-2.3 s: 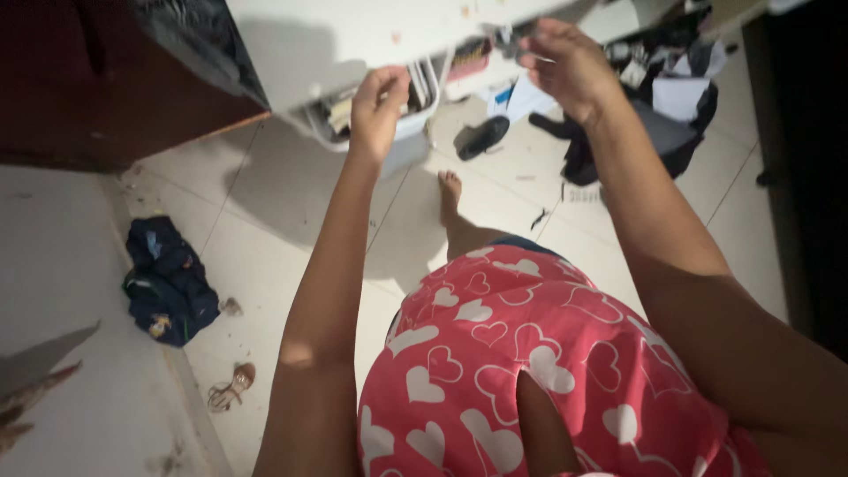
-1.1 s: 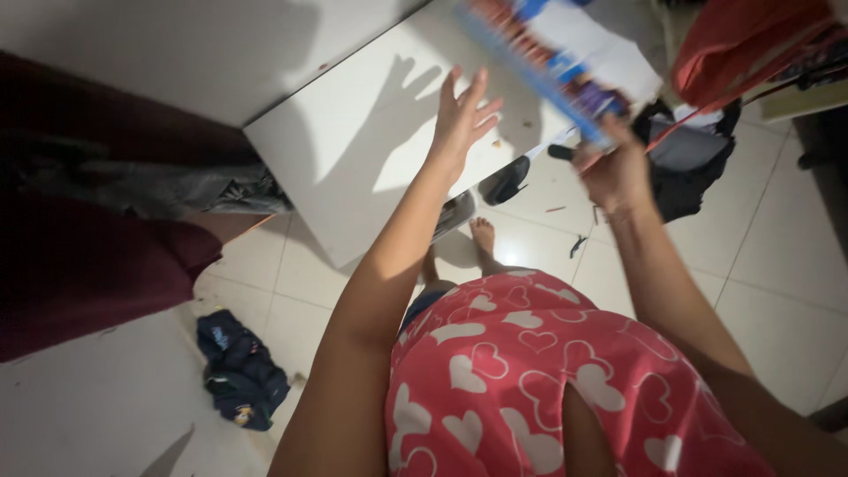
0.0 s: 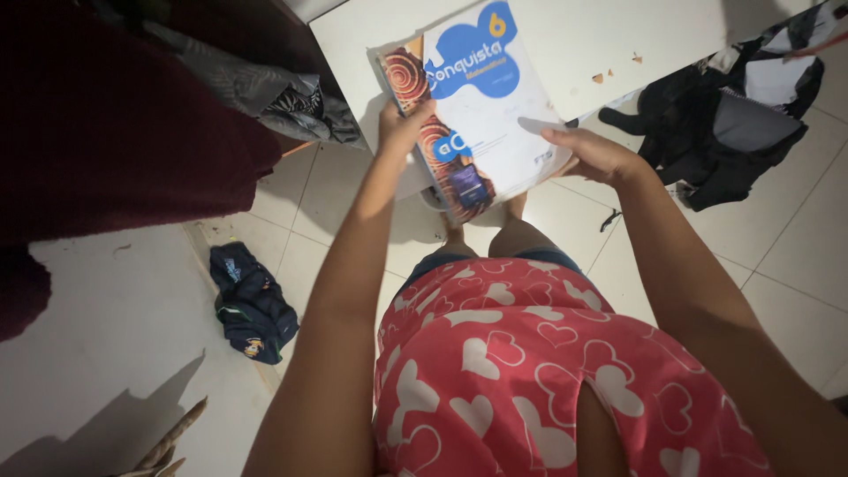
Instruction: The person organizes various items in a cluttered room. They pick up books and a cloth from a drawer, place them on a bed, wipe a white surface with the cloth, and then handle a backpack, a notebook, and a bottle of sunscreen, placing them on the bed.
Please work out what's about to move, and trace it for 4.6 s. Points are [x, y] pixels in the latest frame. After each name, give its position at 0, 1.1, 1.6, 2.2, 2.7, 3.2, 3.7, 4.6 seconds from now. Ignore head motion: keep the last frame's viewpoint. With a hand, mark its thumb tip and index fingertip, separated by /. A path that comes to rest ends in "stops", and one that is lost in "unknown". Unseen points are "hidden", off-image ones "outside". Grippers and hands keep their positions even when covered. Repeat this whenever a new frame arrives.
blue and white math textbook: [474, 113] [526, 159] [448, 123] [492, 88] [473, 112] [560, 118] [585, 226] [606, 270]
white plastic basket of books: [435, 199] [435, 199] [435, 199] [435, 199] [435, 199] [435, 199] [435, 199] [482, 181]
left hand: [434, 102]/[427, 94] [437, 163]/[460, 118] [405, 128]/[398, 103] [457, 74]/[440, 62] [445, 117]/[436, 104] [523, 157]/[506, 128] [505, 228]/[475, 203] [481, 242]/[487, 236]
right hand: [547, 126]/[539, 137] [660, 56]/[628, 69] [555, 47]/[539, 62] [575, 52]/[539, 76] [534, 104]/[525, 102] [631, 120]/[625, 64] [654, 206]/[624, 197] [685, 287]/[666, 261]

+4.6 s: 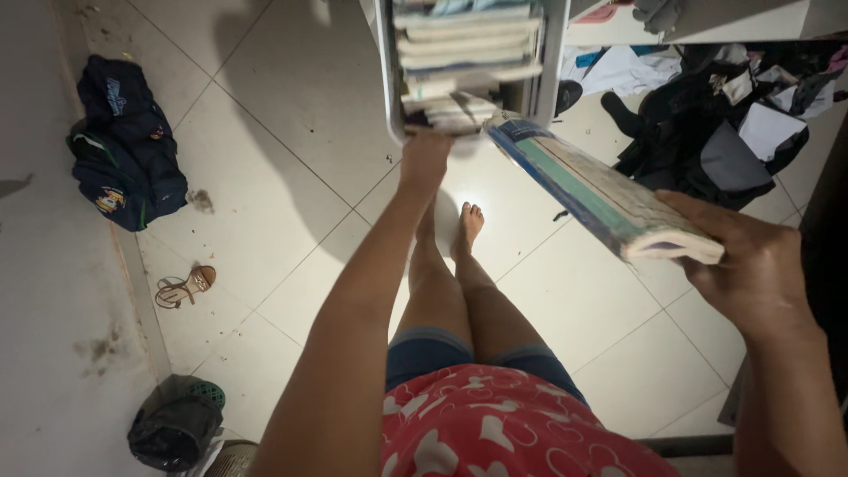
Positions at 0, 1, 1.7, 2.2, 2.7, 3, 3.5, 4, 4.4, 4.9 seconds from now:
blue and white math textbook: [596, 188] [496, 74] [454, 12] [473, 3] hidden hidden hidden hidden hidden hidden
white plastic basket of books: [470, 69] [452, 112] [472, 90] [477, 68] [480, 31] [478, 31] [478, 20] outside stops
left hand: [438, 150]/[448, 146] [442, 179]/[448, 175] [443, 179]/[451, 174] [444, 153]/[458, 143] [440, 75]/[461, 65] [440, 71]/[454, 60] [501, 67]/[510, 50] outside outside outside
right hand: [675, 244]/[673, 200] [550, 99]/[514, 66] [463, 51]/outside [542, 127]/[529, 127] [560, 44]/[524, 30] [573, 30]/[522, 20] [577, 44]/[542, 51] [783, 0]/outside outside outside

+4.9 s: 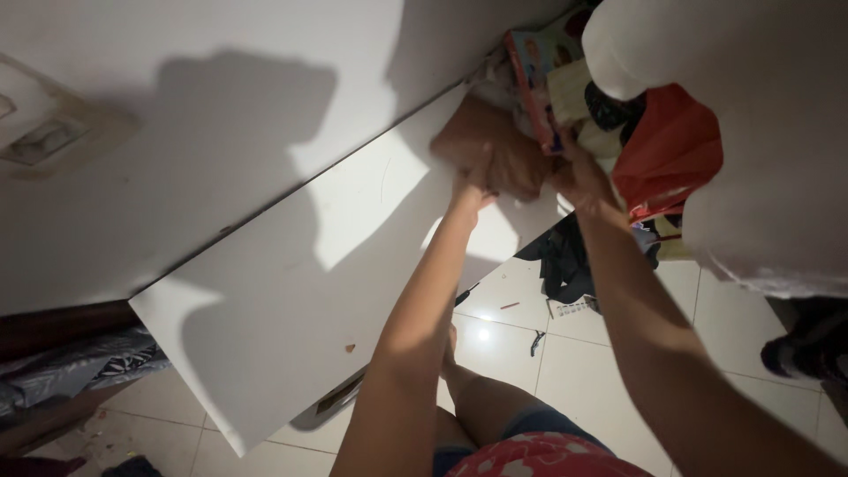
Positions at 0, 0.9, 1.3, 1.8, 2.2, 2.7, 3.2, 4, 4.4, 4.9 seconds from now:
princess cover book: [543, 73] [344, 277] [341, 274] [338, 275] [304, 280] [197, 371] [178, 389] [267, 327] [374, 335] [604, 448]
copper quilted pouch: [488, 146] [227, 363] [144, 403] [144, 403] [144, 403] [144, 403] [144, 403] [216, 344] [437, 462] outside
pale pink cloth: [497, 86] [378, 247] [377, 244] [377, 244] [377, 244] [353, 251] [408, 264] [357, 348] [495, 425] outside
left hand: [487, 151]/[474, 164] [269, 334]/[272, 314] [237, 334]/[203, 323] [304, 304]/[308, 290] [279, 326]/[269, 299] [180, 417]/[163, 390] [154, 440]/[148, 408] [230, 357]/[244, 333] [326, 353]/[365, 328] [592, 436]/[619, 437]
right hand: [567, 130]/[555, 130] [366, 337]/[362, 324] [388, 348]/[390, 353] [368, 271]/[379, 265] [359, 265]/[357, 263] [378, 241]/[391, 215] [390, 213]/[375, 198] [302, 281]/[313, 280] [512, 359]/[492, 338] outside

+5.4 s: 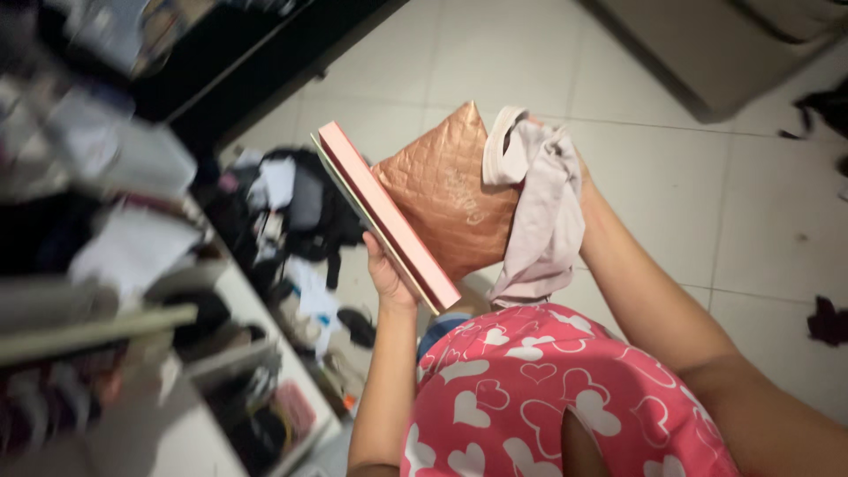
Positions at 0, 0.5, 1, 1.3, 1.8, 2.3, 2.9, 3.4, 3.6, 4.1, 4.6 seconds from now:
princess cover book: [384, 219] outside outside outside outside outside outside outside outside hidden hidden
copper quilted pouch: [448, 192] outside outside outside outside outside outside outside outside hidden hidden
pale pink cloth: [537, 205] [608, 59] outside outside outside outside outside outside [789, 26] [731, 251] [635, 410]
left hand: [364, 237]/[385, 218] [441, 4]/outside outside outside outside outside outside outside [829, 34]/[809, 73] outside [661, 405]/[641, 463]
right hand: [528, 127]/[507, 143] outside outside outside outside outside outside outside [813, 25]/[826, 69] [651, 305]/[633, 313] [604, 421]/[607, 453]

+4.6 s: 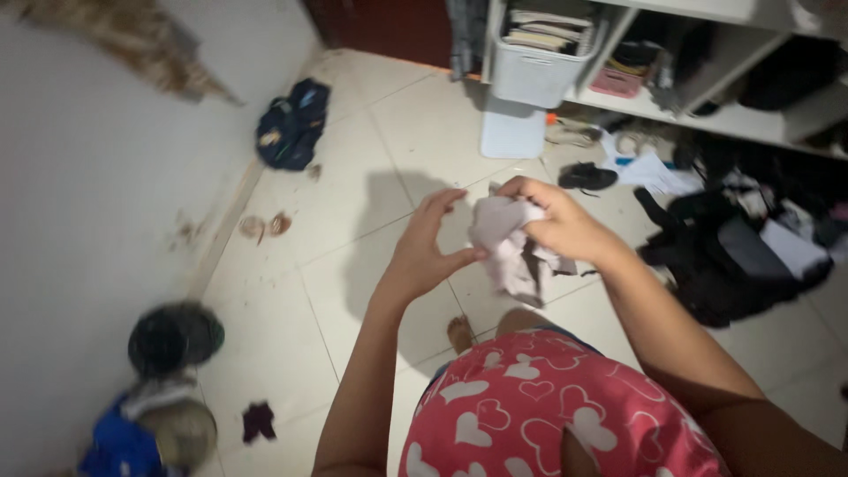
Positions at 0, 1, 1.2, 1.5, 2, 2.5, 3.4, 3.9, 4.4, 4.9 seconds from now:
pale pink cloth: [514, 245] outside outside outside outside [764, 78] outside [752, 70] outside [808, 27]
left hand: [484, 262]/[470, 214] outside outside outside outside outside outside outside outside outside
right hand: [517, 224]/[502, 203] outside outside outside outside [800, 45]/[825, 39] outside [773, 55]/[804, 57] outside [818, 7]/[837, 15]

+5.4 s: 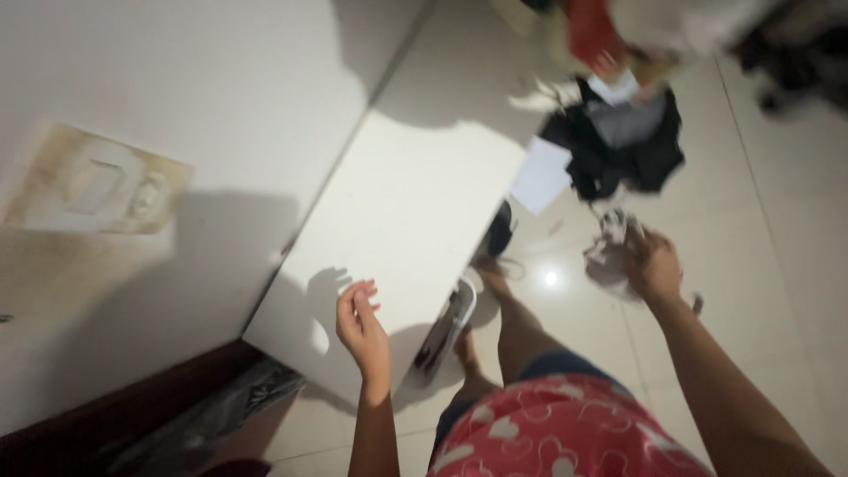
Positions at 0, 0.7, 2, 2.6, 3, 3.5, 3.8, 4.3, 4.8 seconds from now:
pale pink cloth: [616, 254] outside outside outside outside outside outside outside hidden
left hand: [358, 295]/[366, 285] [716, 375]/[729, 328] outside outside outside outside outside outside outside
right hand: [627, 247]/[631, 226] outside/[833, 316] outside outside outside outside outside outside outside

